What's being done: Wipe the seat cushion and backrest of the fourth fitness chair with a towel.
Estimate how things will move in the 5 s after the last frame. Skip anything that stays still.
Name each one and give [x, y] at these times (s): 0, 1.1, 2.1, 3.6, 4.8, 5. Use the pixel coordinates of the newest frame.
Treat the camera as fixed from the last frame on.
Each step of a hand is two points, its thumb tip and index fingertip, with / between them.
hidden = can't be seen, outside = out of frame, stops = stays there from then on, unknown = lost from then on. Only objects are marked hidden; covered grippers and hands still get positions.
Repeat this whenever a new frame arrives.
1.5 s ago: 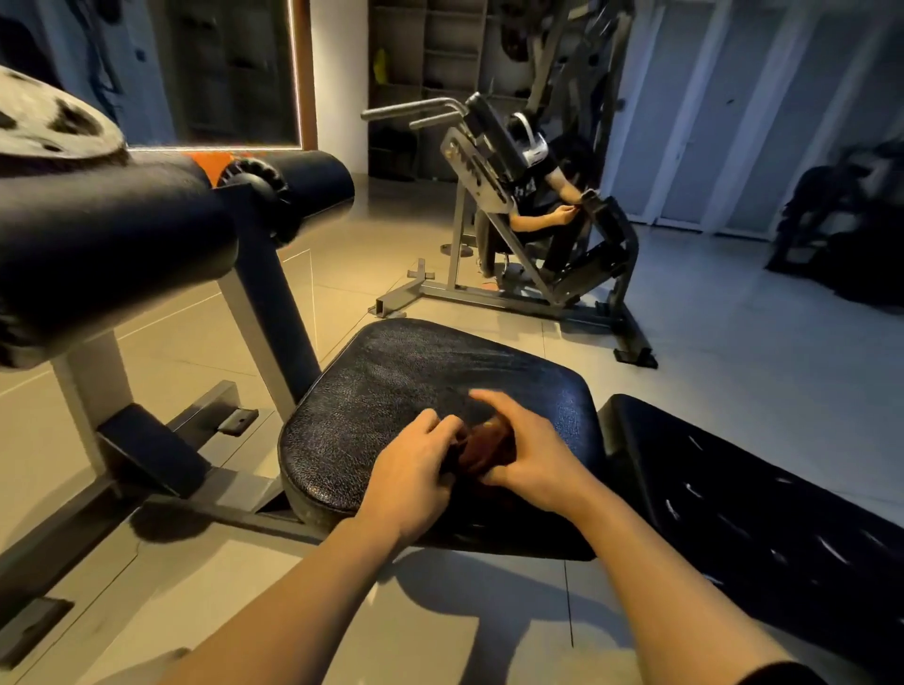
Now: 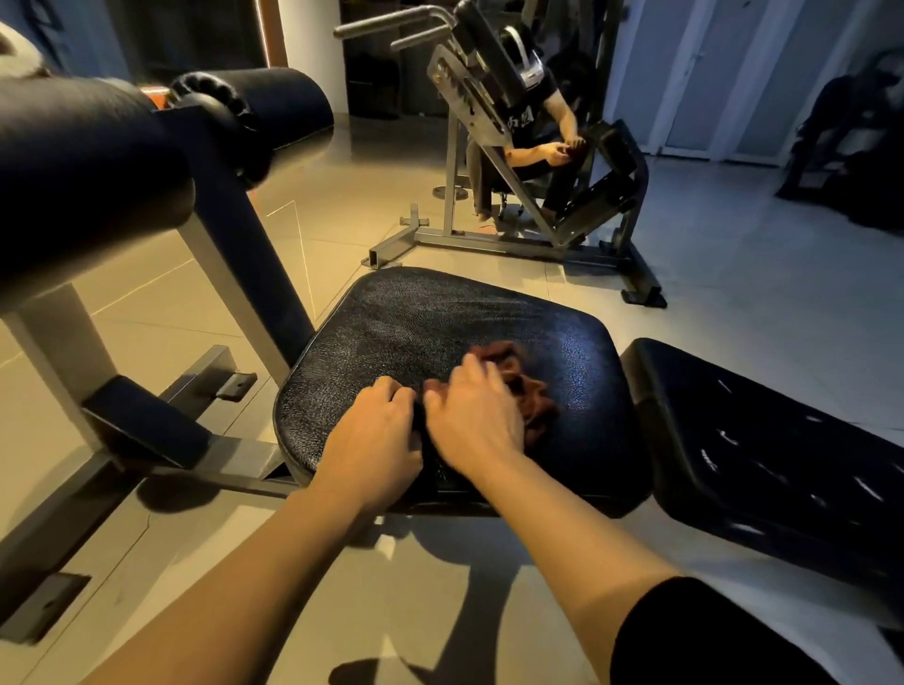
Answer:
reddish-brown towel: [514, 386] [482, 331] [428, 287] [557, 305] [540, 299] [572, 313]
left hand: [416, 427]/[418, 400] [353, 392]/[350, 362] [364, 334]/[356, 315] [487, 355]/[474, 338] [509, 375]/[499, 358] [511, 382]/[501, 361]
right hand: [432, 385]/[459, 365] [452, 354]/[471, 338] [412, 302]/[423, 300] [548, 309]/[553, 313] [543, 313]/[546, 309] [564, 331]/[570, 333]

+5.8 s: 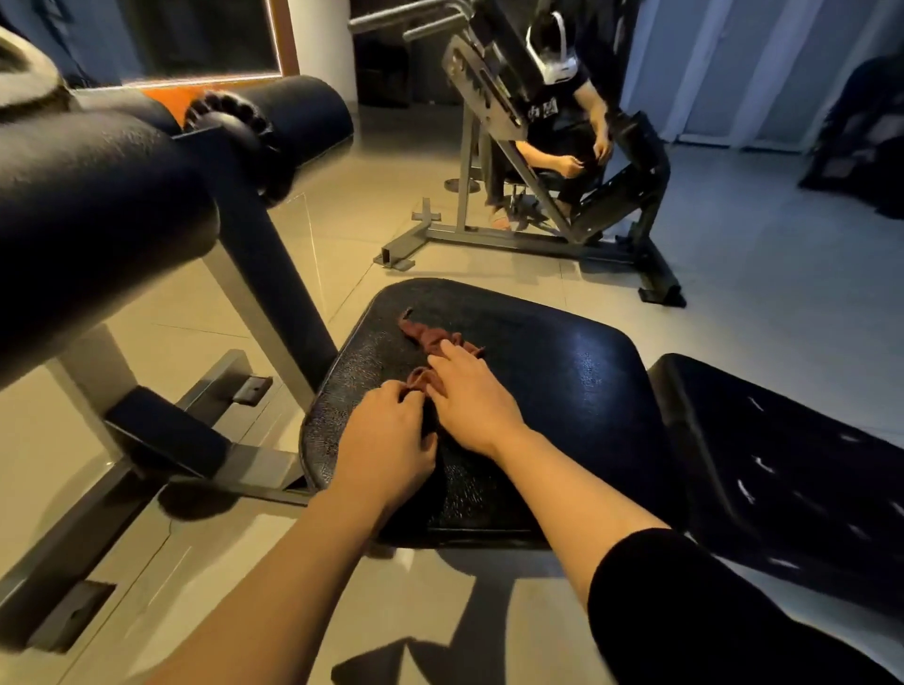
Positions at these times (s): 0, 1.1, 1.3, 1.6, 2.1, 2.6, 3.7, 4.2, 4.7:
reddish-brown towel: [431, 346] [337, 397] [379, 423] [550, 444] [491, 470] [278, 595] [276, 496] [267, 473] [279, 488]
left hand: [437, 427]/[423, 401] [349, 498]/[326, 454] [401, 500]/[389, 467] [552, 550]/[542, 495] [473, 571]/[455, 494] [329, 611]/[285, 552] [303, 501]/[276, 470] [285, 477]/[282, 447] [302, 487]/[291, 466]
right hand: [427, 382]/[429, 352] [308, 460]/[308, 412] [381, 476]/[375, 429] [553, 490]/[546, 445] [472, 535]/[461, 474] [270, 639]/[251, 496] [348, 482]/[351, 456] [336, 460]/[332, 438] [333, 461]/[334, 435]

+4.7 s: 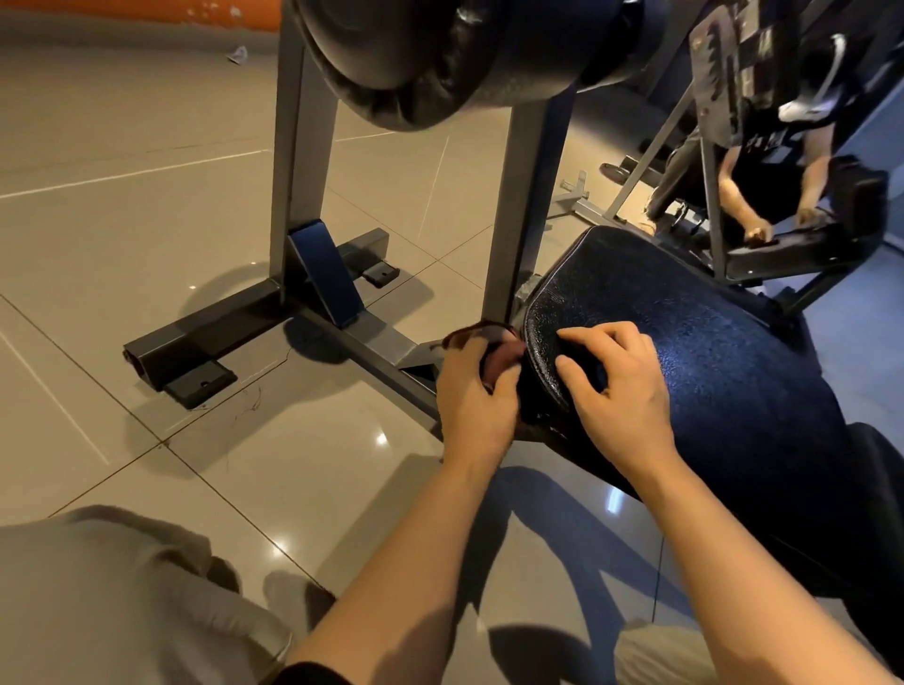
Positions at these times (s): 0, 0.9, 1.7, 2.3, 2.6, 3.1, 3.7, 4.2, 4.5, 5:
reddish-brown towel: [494, 353] [542, 438] [521, 454] [568, 437] [547, 460] [521, 463] [515, 417] [534, 423] [565, 466] [530, 425]
left hand: [515, 363]/[516, 338] [565, 444]/[547, 415] [517, 422]/[512, 406] [584, 456]/[583, 425] [549, 464]/[547, 435] [529, 465]/[520, 440] [509, 409]/[492, 375] [561, 430]/[549, 409] [572, 462]/[557, 423] [558, 427]/[545, 393]
right hand: [562, 352]/[559, 331] [622, 464]/[620, 399] [614, 463]/[614, 398] [608, 465]/[615, 397] [608, 466]/[613, 396] [613, 441]/[613, 396] [617, 437]/[615, 394] [613, 437]/[613, 399] [615, 436]/[614, 395] [604, 417]/[614, 404]

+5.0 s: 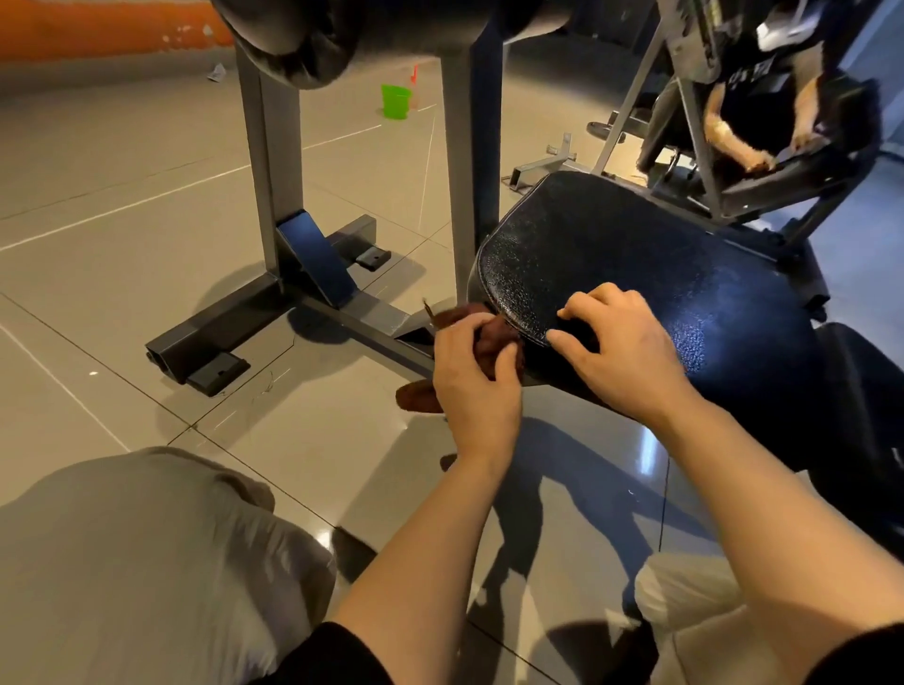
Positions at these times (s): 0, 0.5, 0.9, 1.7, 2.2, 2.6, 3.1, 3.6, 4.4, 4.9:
reddish-brown towel: [484, 343] [456, 330] [449, 281] [668, 458] [607, 410] [611, 398] [578, 387] [559, 390] [552, 395] [617, 411]
left hand: [509, 342]/[492, 313] [464, 328]/[459, 302] [455, 282]/[453, 269] [653, 455]/[660, 427] [594, 420]/[597, 395] [608, 406]/[608, 381] [596, 384]/[580, 366] [574, 389]/[554, 380] [560, 376]/[538, 376] [652, 413]/[625, 385]
right hand: [549, 328]/[562, 319] [518, 295]/[514, 276] [516, 288]/[511, 275] [717, 400]/[701, 375] [706, 440]/[702, 389] [674, 405]/[671, 370] [671, 402]/[670, 371] [670, 412]/[668, 368] [666, 417]/[665, 365] [666, 420]/[664, 367]

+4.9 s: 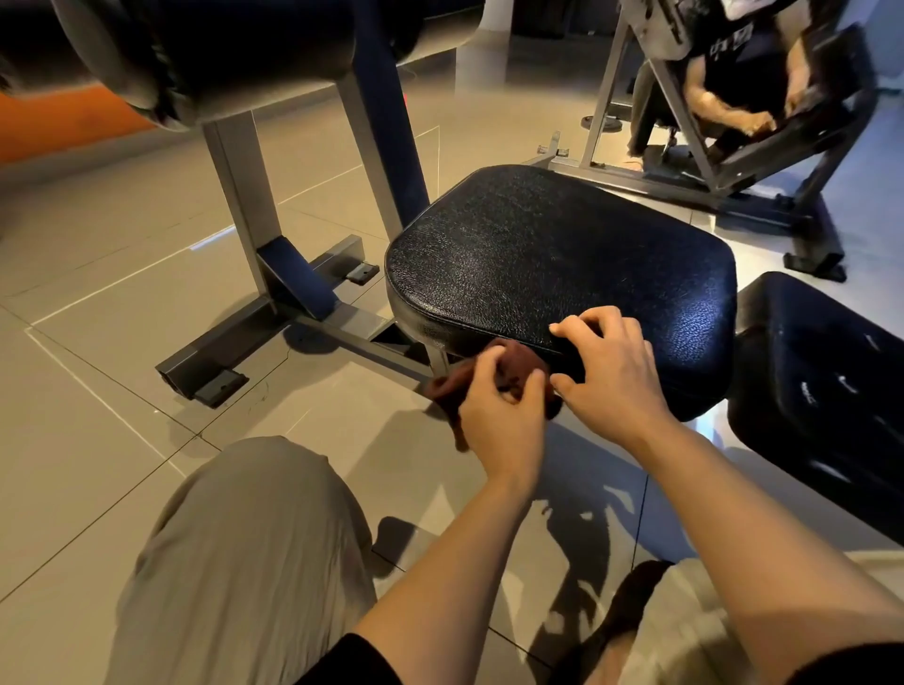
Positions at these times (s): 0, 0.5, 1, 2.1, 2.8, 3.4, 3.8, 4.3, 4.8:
reddish-brown towel: [506, 371] [496, 358] [500, 359] [535, 383] [499, 407] [528, 390] [590, 386] [549, 377] [546, 385]
left hand: [536, 369]/[512, 346] [497, 348]/[471, 335] [508, 350]/[491, 338] [544, 382]/[528, 363] [506, 395]/[490, 383] [486, 372]/[468, 356] [591, 393]/[591, 367] [560, 378]/[545, 357] [557, 377]/[541, 365]
right hand: [558, 376]/[553, 328] [565, 380]/[552, 320] [557, 385]/[549, 317] [587, 377]/[566, 325] [580, 377]/[562, 324] [598, 374]/[567, 327] [624, 374]/[583, 331] [624, 374]/[590, 334] [616, 372]/[586, 330]

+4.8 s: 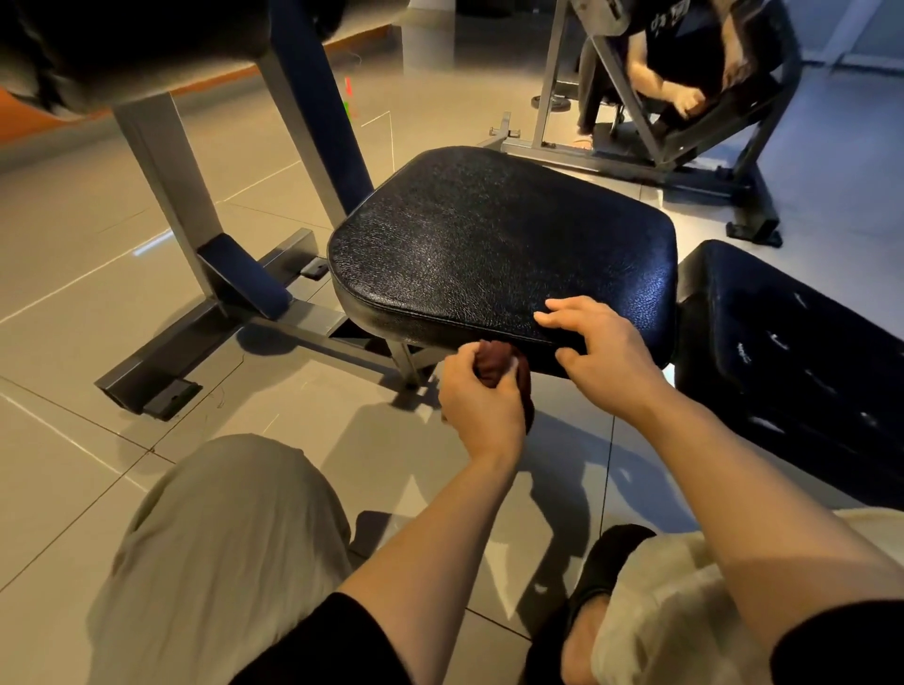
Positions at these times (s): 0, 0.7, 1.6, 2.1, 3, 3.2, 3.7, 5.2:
reddish-brown towel: [499, 366] [480, 366] [539, 363] [635, 390] [652, 356] [620, 380] [592, 359] [599, 374]
left hand: [509, 357]/[492, 346] [495, 363]/[483, 357] [540, 369]/[536, 341] [626, 392]/[629, 368] [564, 379]/[554, 336] [548, 385]/[547, 338] [464, 393]/[468, 337] [560, 408]/[563, 346]
right hand: [565, 347]/[534, 308] [551, 339]/[530, 300] [601, 352]/[575, 325] [670, 374]/[642, 325] [685, 353]/[672, 333] [635, 372]/[636, 357] [516, 393]/[513, 355] [594, 407]/[599, 361]

